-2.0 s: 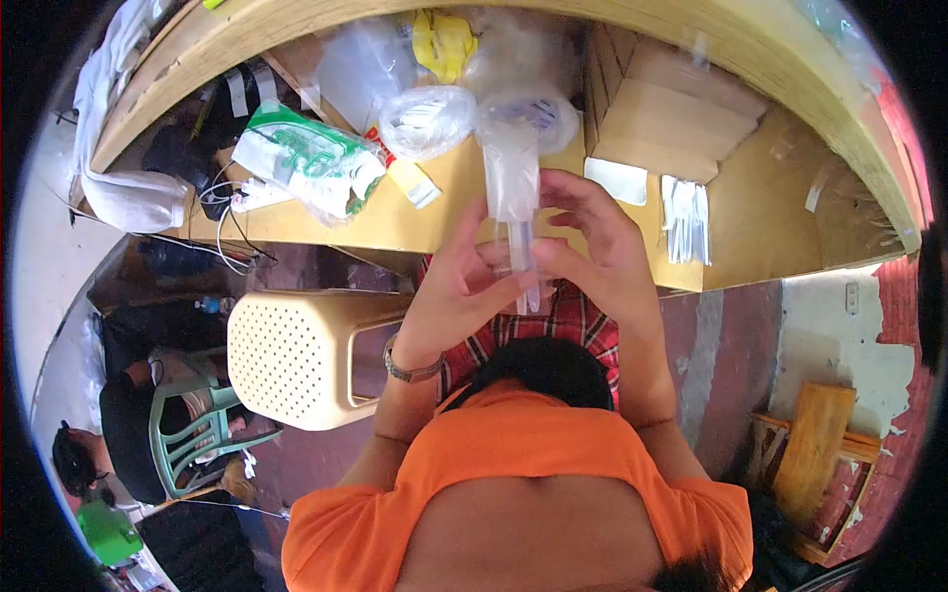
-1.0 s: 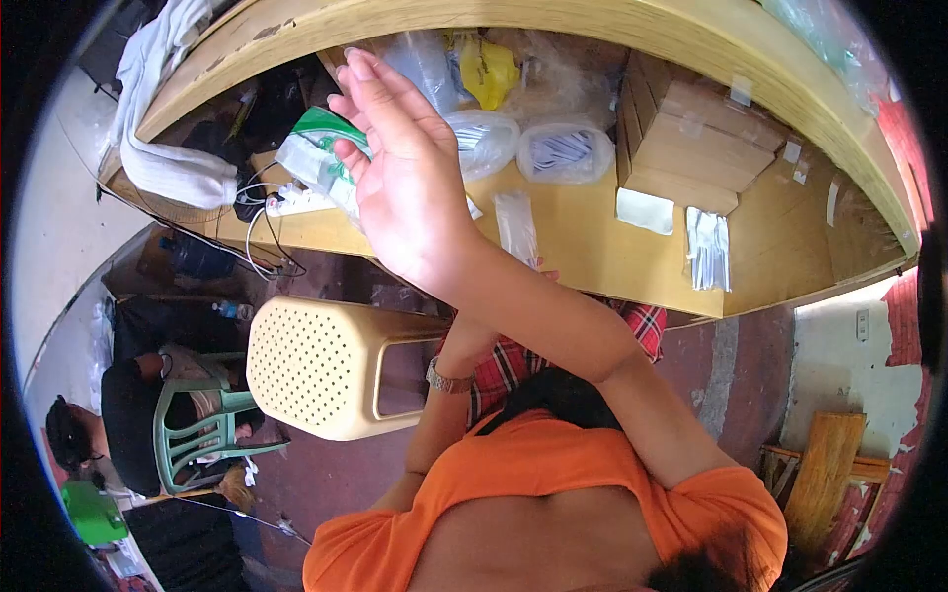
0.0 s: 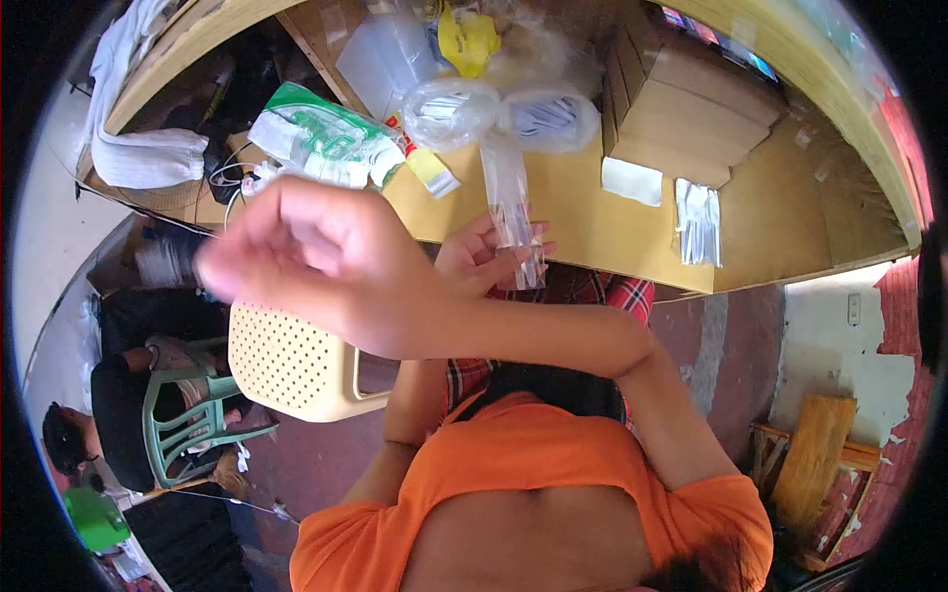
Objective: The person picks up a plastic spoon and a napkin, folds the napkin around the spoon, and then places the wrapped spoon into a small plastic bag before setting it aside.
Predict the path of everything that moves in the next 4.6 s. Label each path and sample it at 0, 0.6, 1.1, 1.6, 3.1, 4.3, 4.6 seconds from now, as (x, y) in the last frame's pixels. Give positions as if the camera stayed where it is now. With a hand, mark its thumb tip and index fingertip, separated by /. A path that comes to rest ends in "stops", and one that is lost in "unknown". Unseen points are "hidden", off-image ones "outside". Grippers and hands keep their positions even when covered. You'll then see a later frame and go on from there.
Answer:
clear plastic bag with spoon and napkin: (511, 210) (564, 214) (569, 216) (569, 216) (596, 248) (584, 258) (595, 261)
small piece of clear tape: (170, 263) (566, 221) (566, 223) (565, 223) hidden hidden hidden
left hand: (528, 248)/(529, 209) (571, 258)/(581, 218) (578, 258)/(586, 217) (580, 258)/(586, 212) (591, 298)/(607, 258) (582, 300)/(597, 281) (587, 307)/(602, 284)
right hand: (223, 286)/(218, 271) (605, 239)/(610, 222) (598, 232)/(596, 207) (589, 228)/(601, 202) (604, 249)/(635, 200) (584, 256)/(583, 220) (606, 241)/(592, 213)

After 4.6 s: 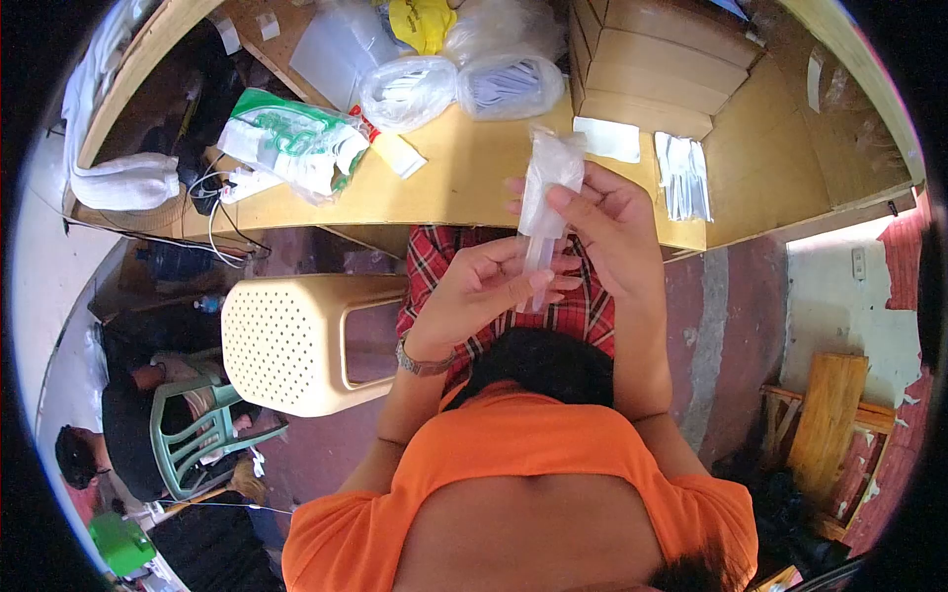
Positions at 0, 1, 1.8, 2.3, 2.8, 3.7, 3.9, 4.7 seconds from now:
clear plastic bag with spoon and napkin: (545, 216) (531, 212) (534, 211) (533, 218) (520, 213) (540, 215) (528, 215) (543, 196)
left hand: (541, 267)/(561, 241) (519, 248)/(526, 224) (527, 228)/(529, 206) (513, 222)/(509, 192) (493, 203)/(492, 179) (520, 225)/(515, 197) (511, 223)/(510, 204) (502, 210)/(503, 185)
right hand: (550, 191)/(535, 164) (547, 179)/(530, 163) (560, 182)/(548, 159) (565, 211)/(555, 192) (536, 227)/(535, 193) (575, 197)/(571, 181) (566, 194)/(557, 177) (570, 180)/(568, 166)

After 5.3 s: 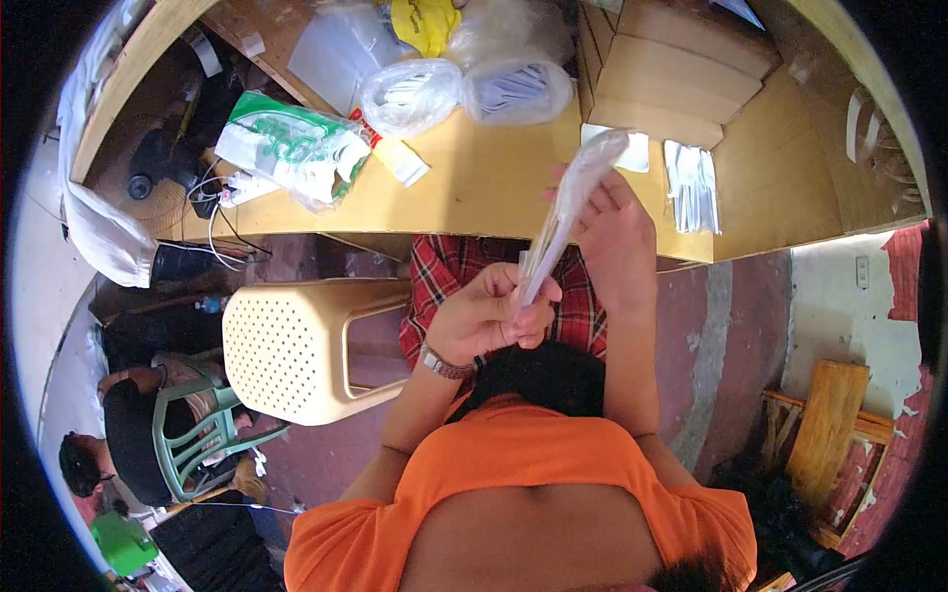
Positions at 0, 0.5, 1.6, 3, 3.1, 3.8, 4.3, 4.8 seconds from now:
clear plastic bag with spoon and napkin: (564, 215) (564, 217) (535, 188) (477, 217) (478, 216) (509, 227) (692, 182) (697, 192)
left hand: (513, 297)/(556, 292) (539, 268)/(549, 259) (516, 253)/(520, 256) (432, 191)/(444, 173) (431, 192)/(440, 174) (448, 203)/(444, 180) (436, 221)/(427, 200) (429, 232)/(420, 210)
right hand: (619, 185)/(582, 165) (576, 184)/(571, 180) (536, 231)/(535, 227) (527, 262)/(519, 255) (533, 258)/(528, 247) (575, 255)/(561, 248) (702, 219)/(700, 216) (694, 219)/(703, 224)

